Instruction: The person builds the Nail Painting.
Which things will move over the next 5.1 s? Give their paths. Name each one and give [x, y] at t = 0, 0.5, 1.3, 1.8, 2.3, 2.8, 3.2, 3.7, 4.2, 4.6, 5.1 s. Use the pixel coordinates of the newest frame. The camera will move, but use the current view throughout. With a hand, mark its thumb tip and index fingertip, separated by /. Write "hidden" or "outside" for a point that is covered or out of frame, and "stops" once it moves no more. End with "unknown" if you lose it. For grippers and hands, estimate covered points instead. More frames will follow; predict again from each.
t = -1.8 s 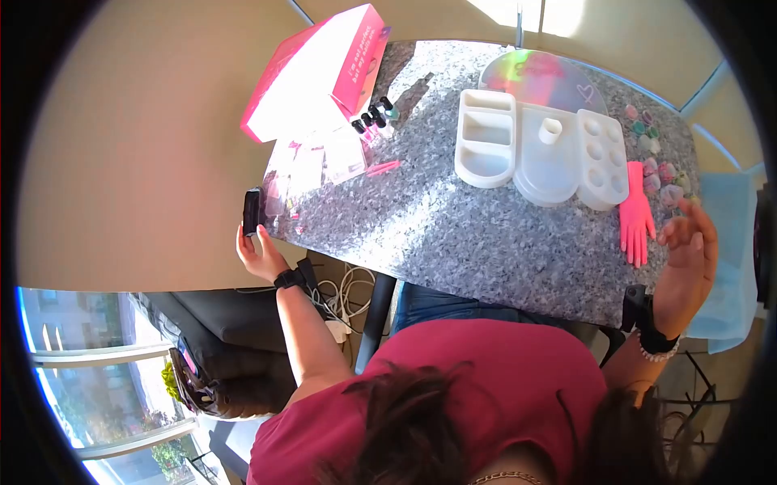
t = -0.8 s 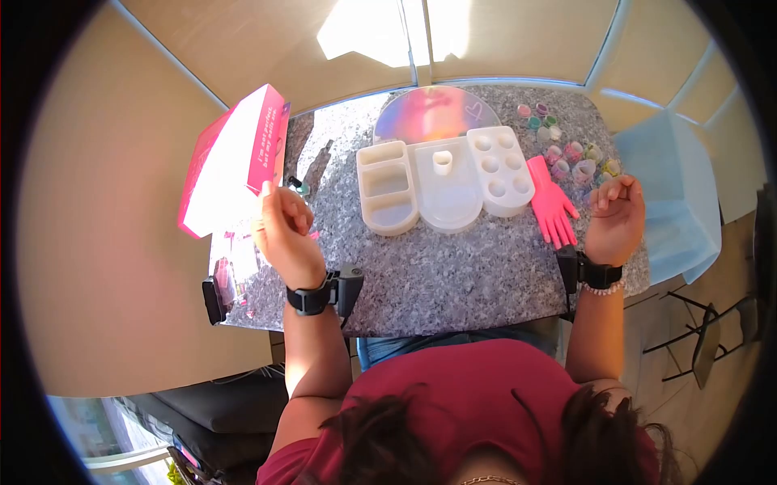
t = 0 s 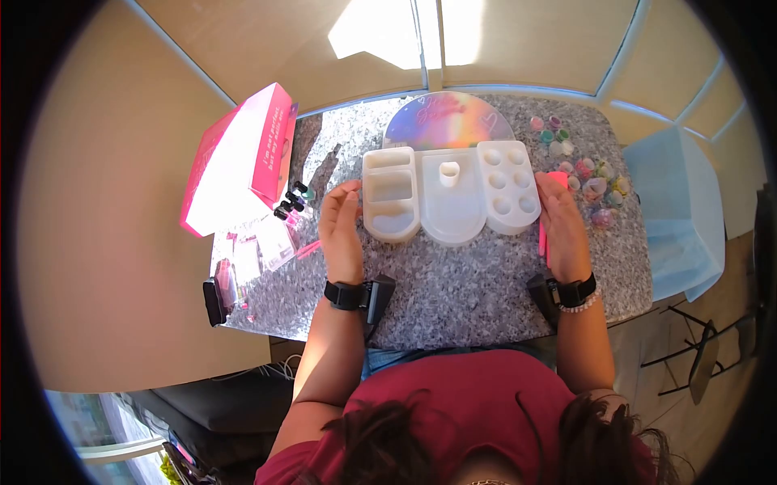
holographic "Hello Gorgeous" sign: [448, 121] [448, 121] [448, 121] [448, 121] [448, 121] [448, 121] [443, 115] [440, 107] [442, 123] [443, 122] [447, 129]
left hand: [352, 190]/[357, 178] [312, 194]/[324, 227] [315, 194]/[330, 226] [316, 194]/[331, 226] [334, 183]/[346, 201] [372, 113]/[375, 122] [381, 128]/[370, 119] [372, 129]/[364, 128] [373, 144]/[367, 142] [371, 146]/[365, 144] [298, 162]/[319, 197]
right hand: [548, 194]/[536, 172] [585, 197]/[578, 190] [586, 197]/[578, 189] [587, 198]/[579, 190] [588, 174]/[575, 162] [508, 101]/[506, 117] [506, 112]/[508, 116] [511, 122]/[504, 112] [510, 140]/[509, 135] [512, 140]/[509, 135] [633, 147]/[611, 160]

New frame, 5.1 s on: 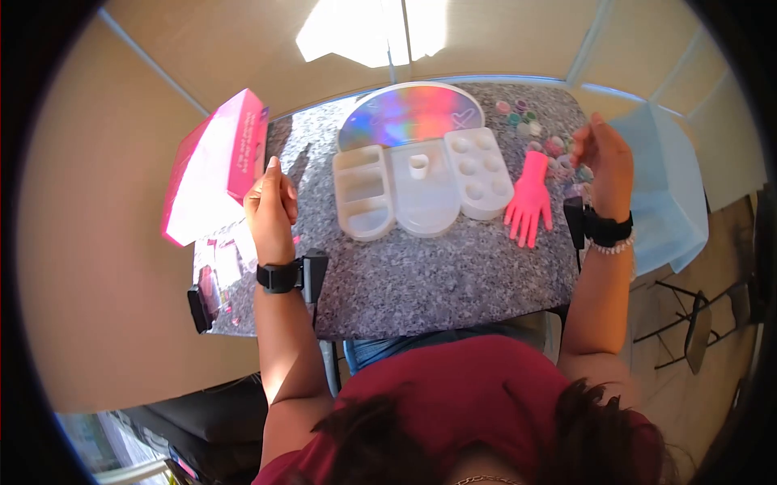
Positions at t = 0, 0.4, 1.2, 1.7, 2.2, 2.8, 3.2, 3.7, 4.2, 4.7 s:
pink glitter pot: [503, 108] [503, 108] [496, 109] [462, 134] [460, 140] stops
purple glitter pot: [521, 107] [521, 107] hidden hidden hidden [514, 104] [484, 128] [478, 131] stops
blue glitter pot: [514, 119] [514, 119] [514, 119] [514, 119] [514, 119] [514, 119] [514, 119] [514, 119] [514, 119] [474, 155]
left hand: [269, 158]/[291, 190] [330, 164]/[325, 144] [343, 185]/[332, 151] [344, 181]/[341, 161] [324, 166]/[322, 149] [373, 134]/[373, 125] [374, 137]/[378, 129] [360, 144]/[365, 140] [354, 150]/[359, 142] [355, 152]/[361, 146]
right hand: [596, 116]/[575, 131] [536, 112]/[534, 108] [500, 114]/[497, 105] [460, 141]/[456, 130] [503, 110]/[499, 102] [513, 108]/[513, 98] [484, 130]/[483, 118] [507, 111]/[503, 102] [515, 124]/[514, 111] [479, 160]/[469, 145]

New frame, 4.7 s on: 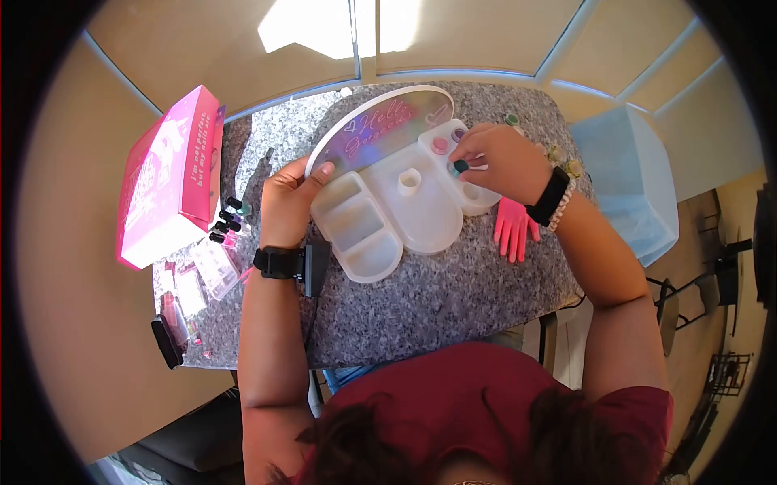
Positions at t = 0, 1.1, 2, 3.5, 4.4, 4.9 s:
blue glitter pot: [460, 166] [453, 182] stops
green glitter pot: [512, 120] [494, 119] [471, 186] stops
silver glitter pot: hidden hidden [510, 135] [464, 214] stops
white glitter pot: hidden hidden hidden [502, 155] [494, 182] [491, 192]
left hand: [329, 164]/[334, 156] [328, 171]/[332, 163] [327, 171]/[331, 165] [330, 169]/[333, 163] [329, 167]/[333, 159] [208, 186]/[204, 173]
right hand: [468, 174]/[457, 156] [499, 130]/[495, 114] [513, 140]/[508, 125] [505, 159]/[502, 147] [501, 188]/[493, 177] [495, 199]/[491, 183]

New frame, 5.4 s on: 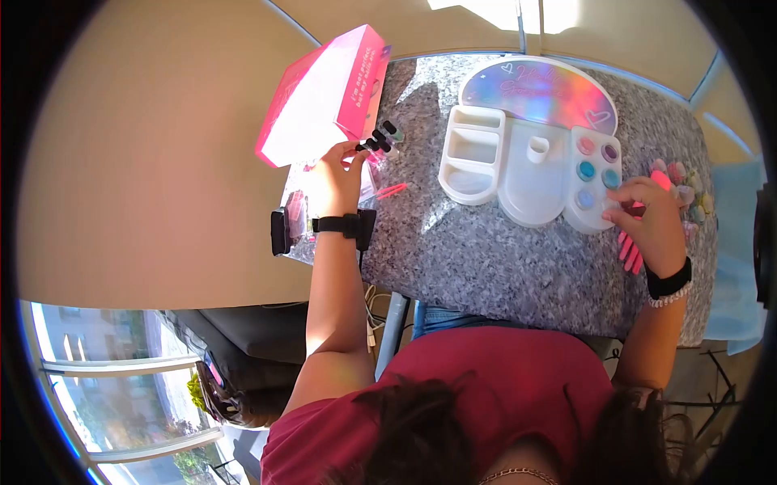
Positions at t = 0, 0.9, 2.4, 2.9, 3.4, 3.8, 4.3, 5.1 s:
hot pink nail polish bottle: [364, 149] [453, 166] hidden [447, 167] stops
light pink nail polish bottle: [374, 147] [374, 147] [472, 173] [459, 169] stops
purple nail polish bottle: [380, 138] [380, 138] [380, 138] [380, 138] [376, 138] [484, 170] [479, 174] [471, 170]
green nail polish bottle: [393, 131] [393, 131] [393, 131] [393, 131] [393, 131] [393, 131] [393, 131] [408, 120]
left hand: [367, 149]/[354, 143] [448, 165]/[448, 149] [469, 175]/[469, 153] [416, 128]/[393, 109] [377, 124]/[360, 124] [472, 161]/[468, 146] [482, 166]/[477, 155] [404, 114]/[390, 107]
right hand: [609, 214]/[613, 195] [601, 216]/[604, 192] [591, 220]/[589, 200] [589, 221]/[589, 201] [590, 221]/[588, 201] [588, 222]/[590, 201] stops

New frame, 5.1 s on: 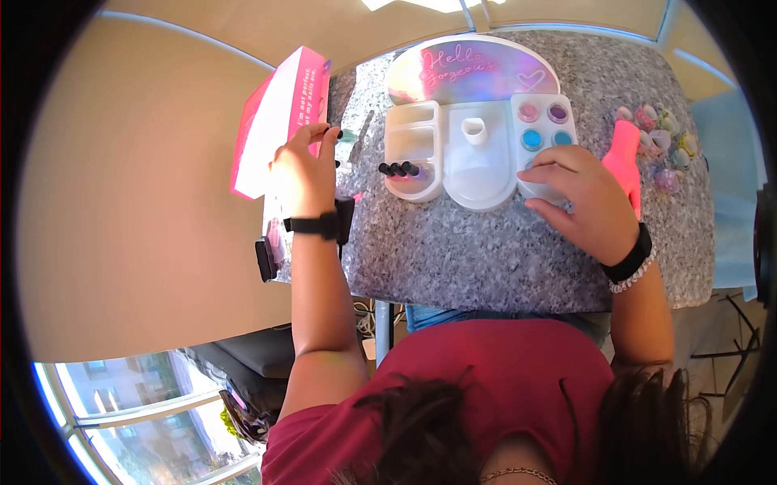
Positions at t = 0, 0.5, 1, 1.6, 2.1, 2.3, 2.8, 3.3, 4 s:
green nail polish bottle: [344, 135] [415, 173] [418, 170] stops
white nail polish bottle: [340, 165] hidden hidden hidden [336, 162] [344, 175] [406, 184] stops
left hand: [335, 131]/[323, 128] [411, 163]/[402, 157] [414, 164]/[406, 155] [396, 147]/[378, 137] [333, 161]/[319, 156] [334, 176]/[326, 168] [399, 188]/[393, 176] [307, 197]/[314, 217] [313, 201]/[329, 220]
right hand: [538, 202]/[533, 175] [537, 200]/[532, 174] [536, 200]/[531, 173] [536, 199]/[529, 172] [536, 197]/[529, 173] [536, 197]/[529, 173] [536, 198]/[527, 172] [534, 197]/[522, 170] [671, 206]/[674, 194]

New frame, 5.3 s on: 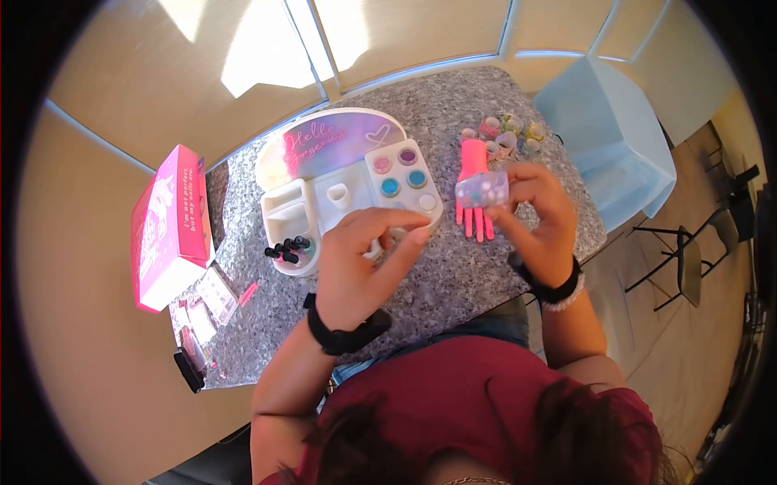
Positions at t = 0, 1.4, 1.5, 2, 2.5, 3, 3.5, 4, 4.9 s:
clear jar with purple decorations: [482, 190] [407, 209] [405, 207] [408, 210] [408, 212] [408, 212] [407, 215] [404, 219] [390, 208]
small lilac plastic piece: hidden [486, 159] [464, 189] [427, 219] [426, 219] [423, 216] [417, 218] [406, 220] [384, 208]
small pink plastic piece: [467, 135] [467, 135] [467, 135] [467, 135] [467, 135] [467, 135] [467, 135] [467, 135] [430, 136]
left hand: [423, 235]/[420, 222] [407, 223]/[394, 205] [406, 219]/[395, 203] [411, 223]/[396, 204] [408, 223]/[393, 208] [411, 226]/[390, 212] [412, 226]/[391, 213] [411, 225]/[397, 209] [393, 214]/[385, 196]
right hand: [486, 212]/[498, 202] [491, 170]/[496, 160] [470, 199]/[479, 176] [438, 227]/[431, 213] [437, 226]/[430, 214] [434, 228]/[426, 214] [433, 228]/[426, 212] [420, 234]/[408, 193] [436, 134]/[433, 122]

